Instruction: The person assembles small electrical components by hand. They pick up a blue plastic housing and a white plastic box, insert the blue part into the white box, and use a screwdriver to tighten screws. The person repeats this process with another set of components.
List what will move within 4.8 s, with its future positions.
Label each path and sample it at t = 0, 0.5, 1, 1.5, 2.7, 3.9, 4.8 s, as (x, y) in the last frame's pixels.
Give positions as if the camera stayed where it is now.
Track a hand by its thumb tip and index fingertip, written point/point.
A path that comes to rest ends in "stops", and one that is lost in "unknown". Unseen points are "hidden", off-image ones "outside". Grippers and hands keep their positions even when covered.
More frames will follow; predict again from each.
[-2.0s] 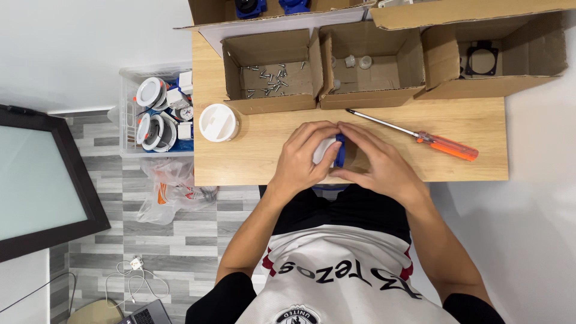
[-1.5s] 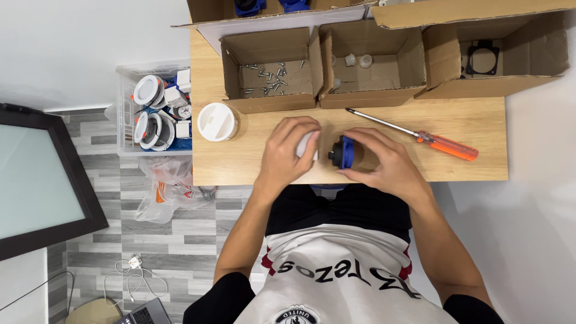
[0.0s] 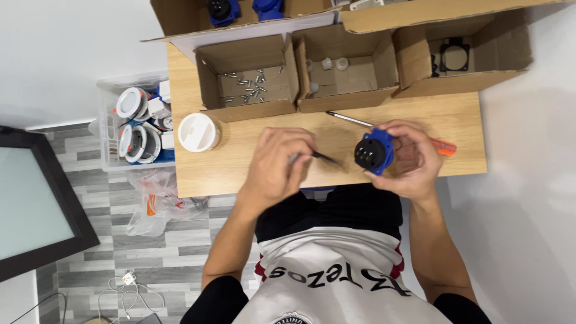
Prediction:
blue socket with black terminal block: (373, 151) (392, 161) (396, 161) (351, 164) (309, 166) (314, 162) (306, 155)
black rubber gasket: (324, 157) (411, 88) (454, 53) stops
orange-handled screwdriver: (383, 129) (383, 129) (383, 129) (383, 129) (364, 199) (359, 204) (350, 203)
left hand: (311, 155)/(312, 150) (405, 89)/(407, 84) (414, 107)/(425, 89) (368, 184)/(353, 146) (295, 169)/(302, 147) (301, 164)/(316, 151) (294, 155)/(307, 144)
right hand: (362, 175)/(391, 131) (379, 183)/(414, 140) (381, 183)/(418, 141) (348, 180)/(376, 153) (370, 225)/(368, 193) (367, 227)/(360, 199) (358, 224)/(355, 197)

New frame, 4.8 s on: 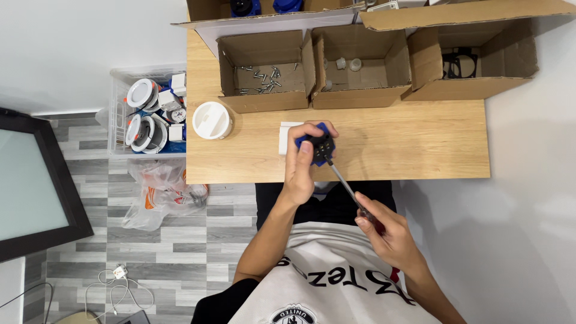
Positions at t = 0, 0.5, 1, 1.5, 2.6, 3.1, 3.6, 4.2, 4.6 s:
blue socket with black terminal block: (319, 146) (318, 149) (320, 154) (319, 157) (315, 160) (315, 168) (265, 158) (275, 141) (305, 131)
orange-handled screwdriver: (355, 199) (353, 198) (353, 205) (355, 207) (350, 216) (350, 224) (370, 194) (377, 144) (365, 134)
left hand: (308, 144)/(320, 136) (306, 149)/(320, 139) (309, 153)/(322, 143) (306, 155)/(320, 145) (302, 160)/(316, 149) (301, 168)/(314, 156) (245, 168)/(259, 145) (278, 157)/(255, 115) (322, 155)/(289, 109)
right hand: (361, 221)/(359, 194) (357, 220)/(356, 194) (364, 228)/(357, 199) (366, 229)/(357, 200) (364, 234)/(352, 207) (366, 239)/(351, 212) (369, 210)/(367, 190) (381, 157)/(380, 146) (369, 145)/(367, 133)

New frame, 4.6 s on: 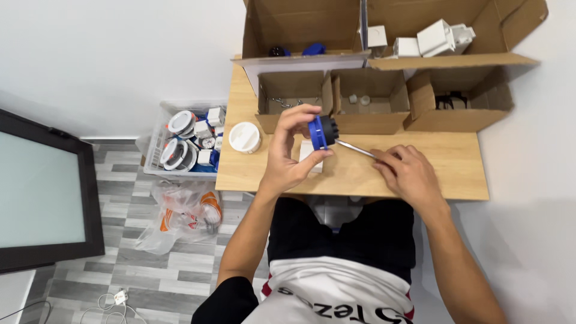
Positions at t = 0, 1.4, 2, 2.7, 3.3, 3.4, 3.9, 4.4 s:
blue socket with black terminal block: (322, 131) (366, 43) (350, 33) (353, 46) (357, 37) (356, 31) (361, 21) (353, 17)
orange-handled screwdriver: (372, 156) (370, 98) stops
left hand: (335, 151)/(312, 113) (362, 77)/outside (360, 53)/outside (331, 2)/(337, 35) (361, 48)/(354, 0) (355, 45)/outside (363, 55)/outside (356, 35)/outside
right hand: (376, 166)/(374, 156) (365, 86)/(384, 20) (353, 50)/(363, 15) (368, 77)/(358, 35) (368, 60)/(368, 15) (373, 60)/(370, 1) (361, 38)/(369, 11) (371, 33)/(374, 5)

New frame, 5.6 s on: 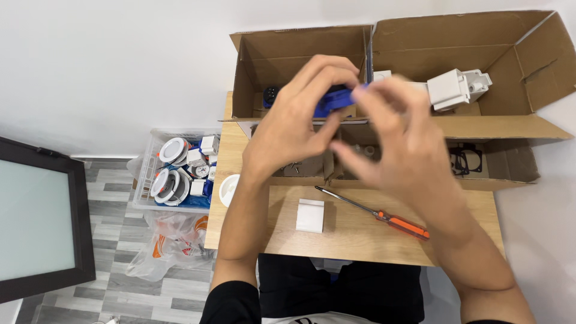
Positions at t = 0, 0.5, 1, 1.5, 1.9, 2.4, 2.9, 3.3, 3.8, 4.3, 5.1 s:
blue socket with black terminal block: (337, 99) (323, 88) (323, 92) hidden hidden hidden hidden hidden hidden hidden hidden
white plastic socket box: (311, 216) (300, 213) (315, 212) (389, 133) (398, 130) (398, 126) (393, 122) (402, 119) (411, 119) (398, 112) (390, 121)
left hand: (332, 112)/(353, 89) (328, 96)/(326, 77) (331, 90)/(325, 76) (350, 112)/(368, 95) (386, 164)/(389, 82) (385, 159)/(381, 105) (386, 175)/(373, 82) (389, 170)/(388, 94) (403, 170)/(404, 111) (401, 163)/(393, 139) (418, 180)/(394, 73)
right hand: (331, 142)/(354, 95) (310, 247)/(295, 214) (329, 233)/(303, 201) (383, 166)/(412, 102) (385, 159)/(427, 111) (408, 173)/(406, 76) (395, 164)/(411, 107) (420, 182)/(439, 77) (444, 130)/(414, 89) (431, 130)/(407, 57) (387, 164)/(407, 81)

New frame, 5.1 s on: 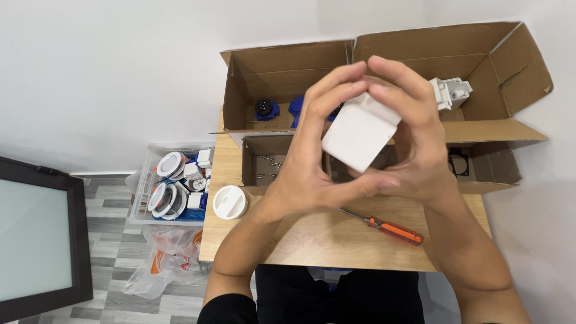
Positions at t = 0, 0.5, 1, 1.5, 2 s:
white plastic socket box: (361, 129) (343, 127) (340, 151) (364, 116) (478, 81)
left hand: (392, 184)/(362, 85) (373, 154)/(346, 83) (327, 134)/(334, 110) (381, 134)/(357, 98) (357, 117)/(338, 95)
right hand: (364, 170)/(376, 92) (358, 160)/(370, 101) (333, 189)/(332, 119) (368, 131)/(367, 108) (465, 100)/(485, 54)

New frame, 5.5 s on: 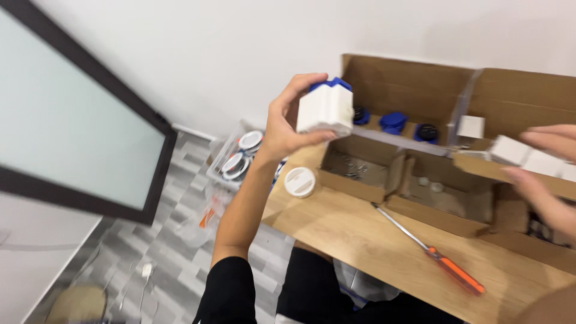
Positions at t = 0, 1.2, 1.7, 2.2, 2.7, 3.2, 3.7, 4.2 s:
assembled blue and white socket box: (326, 107) (420, 133) (417, 132) (415, 131) (412, 125) (423, 130) (422, 190) (367, 266)
small translucent white threaded plug: (352, 115) (461, 141) (453, 142) (451, 142) hidden hidden hidden hidden
left hand: (333, 136)/(322, 79) (428, 148)/(428, 109) (427, 147)/(425, 112) (421, 145)/(422, 112) (421, 137)/(418, 104) (425, 149)/(425, 103) (408, 212)/(423, 172) (372, 296)/(373, 244)
right hand: (505, 173)/(522, 138) (467, 150)/(477, 119) (459, 153)/(462, 129) (452, 159)/(472, 132) (491, 148)/(511, 116) (441, 175)/(468, 125) (405, 218)/(447, 156) (376, 282)/(386, 243)

